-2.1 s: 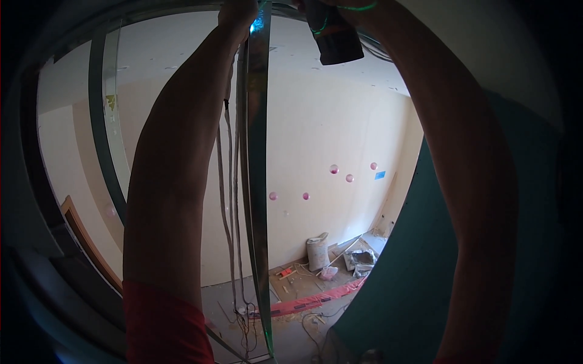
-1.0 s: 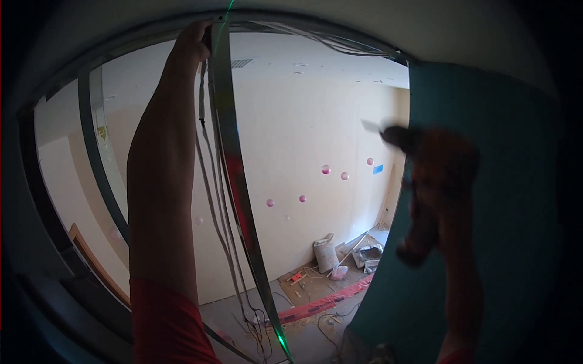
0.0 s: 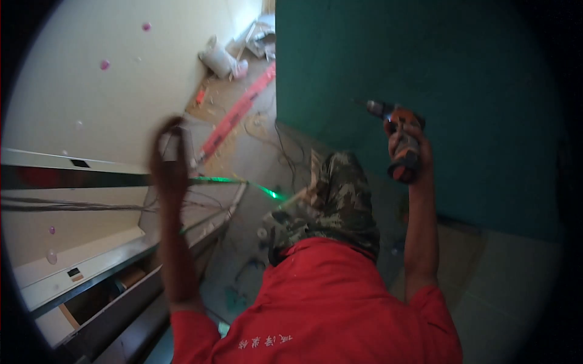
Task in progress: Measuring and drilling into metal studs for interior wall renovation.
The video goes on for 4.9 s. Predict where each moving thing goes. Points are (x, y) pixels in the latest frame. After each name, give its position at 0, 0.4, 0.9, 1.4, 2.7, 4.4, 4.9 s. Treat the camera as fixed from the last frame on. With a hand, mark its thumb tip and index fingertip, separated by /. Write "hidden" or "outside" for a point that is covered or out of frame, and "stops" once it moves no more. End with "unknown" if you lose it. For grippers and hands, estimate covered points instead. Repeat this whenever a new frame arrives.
orange and black cordless drill: (401, 136) (347, 155) (335, 203) (318, 202) (317, 193) stops
left hand: (176, 135)/(174, 121) (284, 220)/(284, 217) (315, 205)/(311, 195) (331, 198)/(326, 185) (328, 192)/(324, 181) unknown
right hand: (409, 125)/(396, 120) (345, 153)/(345, 156) (330, 205)/(335, 205) (331, 200)/(329, 196) (361, 226)/(363, 220) (382, 184)/(379, 183) (319, 203)/(320, 201)

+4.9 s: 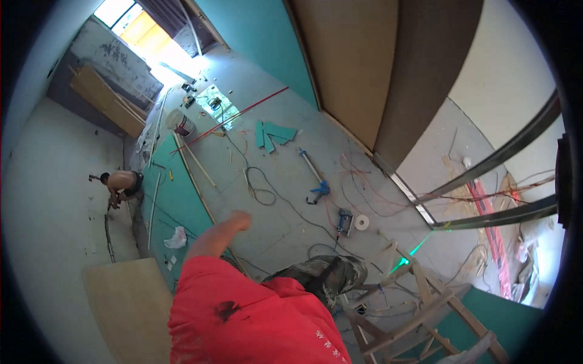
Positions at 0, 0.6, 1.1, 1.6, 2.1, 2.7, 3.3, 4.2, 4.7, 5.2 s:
left hand: (243, 226)/(243, 225) (223, 241)/(225, 242) (226, 196)/(230, 197) (281, 239)/(285, 242) (295, 297)/(301, 297) outside outside outside (492, 250)/(491, 246) (515, 212)/(514, 212)
right hand: outside (293, 328)/(292, 326) (235, 294)/(234, 290) (227, 300)/(228, 299) outside outside outside (478, 322)/(474, 325) (502, 281)/(496, 285) (519, 278)/(514, 279)

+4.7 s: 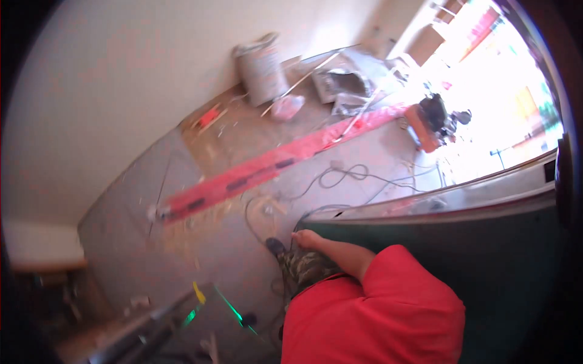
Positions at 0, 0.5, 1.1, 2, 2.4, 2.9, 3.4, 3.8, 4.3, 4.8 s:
left hand: (200, 345)/(197, 341) (184, 205)/(185, 202) (254, 117)/(252, 119) (396, 105)/(393, 105) (437, 119)/(433, 120) (466, 137)/(462, 137) (471, 138)/(467, 138) (475, 122)/(473, 123) (486, 145)/(485, 147) (477, 146)/(476, 147)
right hand: (290, 237)/(297, 241) (310, 172)/(309, 180) (322, 146)/(321, 150) (455, 142)/(451, 144) (439, 224)/(434, 226) (473, 217)/(469, 219) (485, 199)/(482, 199) (485, 183)/(482, 182) (469, 170)/(466, 168) (468, 164)/(465, 162)

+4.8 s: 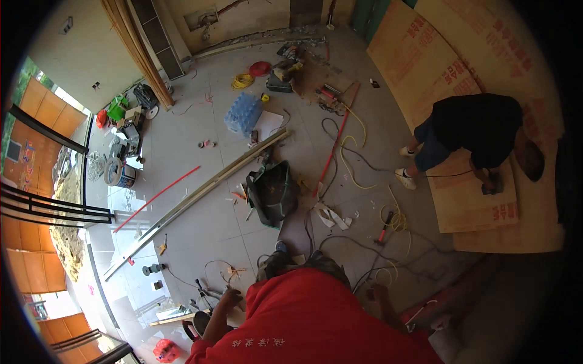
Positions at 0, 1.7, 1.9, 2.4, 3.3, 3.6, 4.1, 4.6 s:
yellow tape measure: (265, 97) (277, 110) (307, 107) (339, 75) (442, 199) (469, 241) (492, 302) (500, 291)
left hand: (242, 295)/(243, 292) (273, 119)/(271, 117) (295, 116)/(291, 110) (334, 84)/(331, 86) (439, 189)/(432, 191) (466, 234)/(456, 238) (490, 296)/(483, 299) (497, 285)/(493, 288)
right hand: (374, 286)/(370, 288) (368, 152)/(367, 158) (363, 146)/(360, 152) (325, 179)/(327, 183) (376, 270)/(375, 267) (337, 287)/(334, 281) (398, 349)/(396, 346) (461, 326)/(459, 325)

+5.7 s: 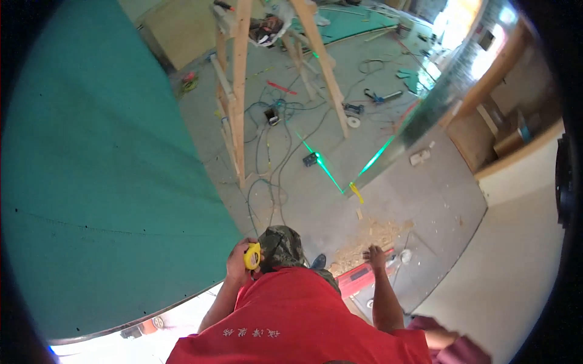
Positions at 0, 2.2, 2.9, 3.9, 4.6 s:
yellow tape measure: (252, 257) outside outside hidden outside
left hand: (248, 246)/(256, 243) outside outside unknown

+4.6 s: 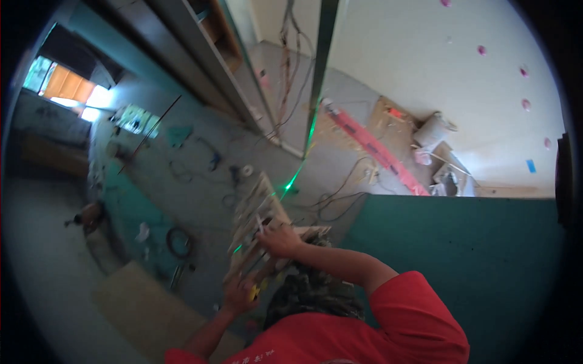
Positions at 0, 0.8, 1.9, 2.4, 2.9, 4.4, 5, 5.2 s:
yellow tape measure: (253, 292) (215, 338) (167, 31) outside outside outside outside outside
left hand: (256, 297)/(250, 284) (200, 335)/(208, 324) (174, 36)/(174, 34) outside outside outside outside outside
right hand: (266, 247)/(262, 237) (258, 234)/(259, 226) (531, 248)/(526, 251) (481, 106)/(473, 102) (502, 160)/(499, 162) (481, 115)/(475, 115) (481, 114)/(475, 110) (473, 103)/(467, 101)

